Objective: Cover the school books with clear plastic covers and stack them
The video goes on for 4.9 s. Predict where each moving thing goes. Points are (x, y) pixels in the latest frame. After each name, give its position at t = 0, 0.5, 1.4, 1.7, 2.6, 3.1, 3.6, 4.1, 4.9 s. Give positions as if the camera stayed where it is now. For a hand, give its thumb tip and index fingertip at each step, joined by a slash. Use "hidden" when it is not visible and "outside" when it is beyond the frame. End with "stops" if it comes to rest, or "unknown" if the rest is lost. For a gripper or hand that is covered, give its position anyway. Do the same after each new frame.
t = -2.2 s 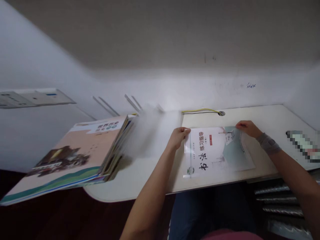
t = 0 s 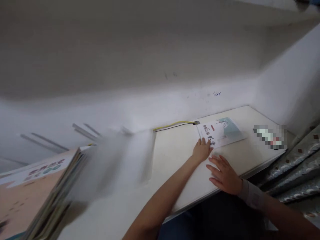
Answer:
white and teal calligraphy book in clear cover: (220, 133) (228, 120) stops
pink world history book: (25, 193) (25, 193) (25, 193) (25, 193) (25, 193) (25, 193) outside outside (160, 167)
clear plastic book cover: hidden hidden (114, 169) (111, 170) (178, 169) (169, 172) stops
left hand: (211, 150)/(210, 142) (226, 134)/(222, 126) (136, 177)/(138, 181) (135, 171)/(136, 175) (133, 194)/(129, 184) (92, 196)/(92, 185) (54, 207)/(48, 212) outside (146, 178)/(151, 167)
right hand: (213, 177)/(207, 166) (213, 173)/(208, 167) (215, 175)/(213, 169) (208, 176)/(206, 167) (220, 168)/(211, 165) (208, 185)/(204, 178) (191, 196)/(189, 184) (194, 189)/(192, 177) (206, 171)/(201, 163)

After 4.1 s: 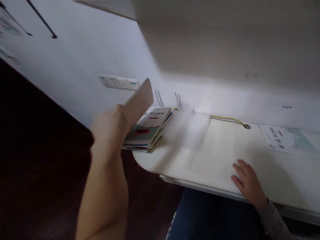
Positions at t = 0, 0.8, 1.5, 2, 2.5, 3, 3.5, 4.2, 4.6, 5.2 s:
pink world history book: (133, 108) (223, 144) (215, 149) (211, 150) (211, 149) (218, 146) (220, 152) (221, 152) stops
clear plastic book cover: (222, 150) (222, 150) (222, 150) (222, 150) (222, 150) (222, 150) (222, 150) (229, 151) stops
left hand: (133, 118)/(132, 115) (207, 145)/(208, 140) (191, 156)/(195, 148) (193, 149)/(192, 145) (193, 150)/(192, 146) (235, 168)/(236, 152) (254, 185)/(252, 168) (259, 184)/(255, 167) (262, 189)/(257, 169) (260, 183)/(253, 167)
right hand: (233, 178)/(233, 167) (246, 171)/(244, 161) (244, 172)/(241, 163) (241, 173)/(239, 162) (224, 182)/(225, 170) (233, 171)/(238, 155) (255, 181)/(255, 169) (261, 181)/(261, 167) (262, 180)/(261, 167) (260, 182)/(256, 171)

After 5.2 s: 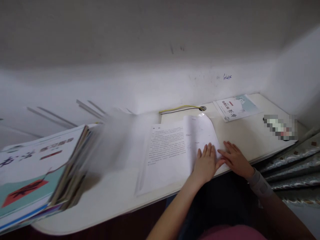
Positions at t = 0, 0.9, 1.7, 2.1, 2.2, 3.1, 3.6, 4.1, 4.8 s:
left hand: (222, 160)/(215, 147) (213, 151)/(209, 137) (217, 157)/(213, 142) (221, 156)/(216, 143) (222, 157)/(215, 143) (223, 163)/(224, 158) (225, 165)/(225, 153) (225, 169)/(215, 153) (225, 171)/(221, 156)
right hand: (223, 157)/(218, 150) (221, 158)/(216, 152) (223, 160)/(219, 150) (223, 161)/(223, 157) (224, 161)/(222, 157) (229, 163)/(228, 153) (228, 165)/(228, 153) (227, 165)/(229, 152) (227, 163)/(226, 152)

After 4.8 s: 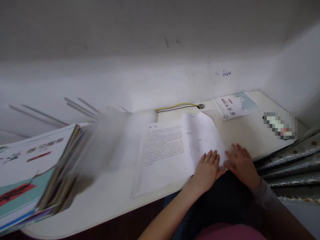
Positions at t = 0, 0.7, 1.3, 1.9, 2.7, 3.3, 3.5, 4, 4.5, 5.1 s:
pink world history book: (182, 149) (183, 149) (184, 149) (182, 148) (184, 148) (169, 154) stops
clear plastic book cover: (179, 151) (182, 150) (183, 150) (181, 150) (181, 151) (165, 157) (165, 156) (167, 155) (169, 155) (170, 154)
left hand: (224, 171)/(219, 156) (209, 124)/(210, 116) (209, 124)/(211, 117) (219, 172)/(215, 154) (141, 164)/(134, 159) (114, 173)/(116, 171) (126, 173)/(123, 160) (140, 171)/(128, 160) (134, 171)/(123, 161) (134, 171)/(126, 161)
right hand: (225, 163)/(224, 152) (221, 163)/(216, 158) (221, 164)/(217, 158) (220, 166)/(216, 154) (219, 169)/(216, 158) (206, 171)/(205, 160) (201, 172)/(201, 160) (191, 183)/(195, 162) (193, 182)/(199, 161) (186, 165)/(189, 147)

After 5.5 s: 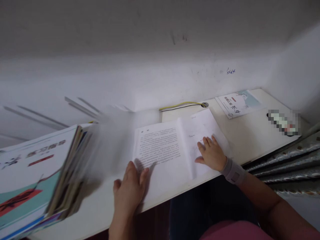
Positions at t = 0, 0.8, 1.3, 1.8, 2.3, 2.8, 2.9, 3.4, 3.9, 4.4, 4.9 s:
pink world history book: (179, 151) (180, 149) (183, 149) (186, 150) (185, 148) (206, 135) (205, 135) (199, 140) (221, 131) (204, 137) (215, 138)
clear plastic book cover: (179, 152) (180, 150) (182, 151) (184, 153) (172, 152) (162, 144) (156, 153) (181, 137) (164, 154) (186, 150) (186, 150)
left hand: (144, 170)/(132, 162) (139, 170)/(137, 163) (140, 170)/(136, 164) (137, 170)/(131, 164) (131, 153)/(129, 157) (143, 146)/(142, 147) (126, 159)/(125, 161) (182, 140)/(182, 142) (128, 165)/(127, 161) (192, 158)/(188, 144) (216, 169)/(206, 147)
right hand: (195, 159)/(198, 142) (195, 169)/(196, 152) unknown

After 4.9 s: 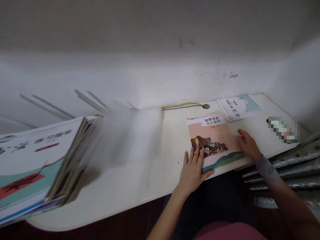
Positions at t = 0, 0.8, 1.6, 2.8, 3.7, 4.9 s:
pink world history book: (214, 140) (215, 141) (213, 141) (213, 141) (208, 143) (206, 145)
clear plastic book cover: (182, 150) (182, 150) (182, 150) (182, 150) (187, 149) (173, 156)
left hand: (213, 171)/(204, 148) (207, 163)/(194, 146) (207, 170)/(194, 150) (217, 151)/(215, 158) (165, 173)/(166, 161) (175, 178)/(175, 165)
right hand: (236, 137)/(236, 130) (233, 140)/(232, 136) (232, 138)/(229, 132) (220, 149)/(217, 135) (194, 161)/(187, 154) (180, 192)/(178, 174)

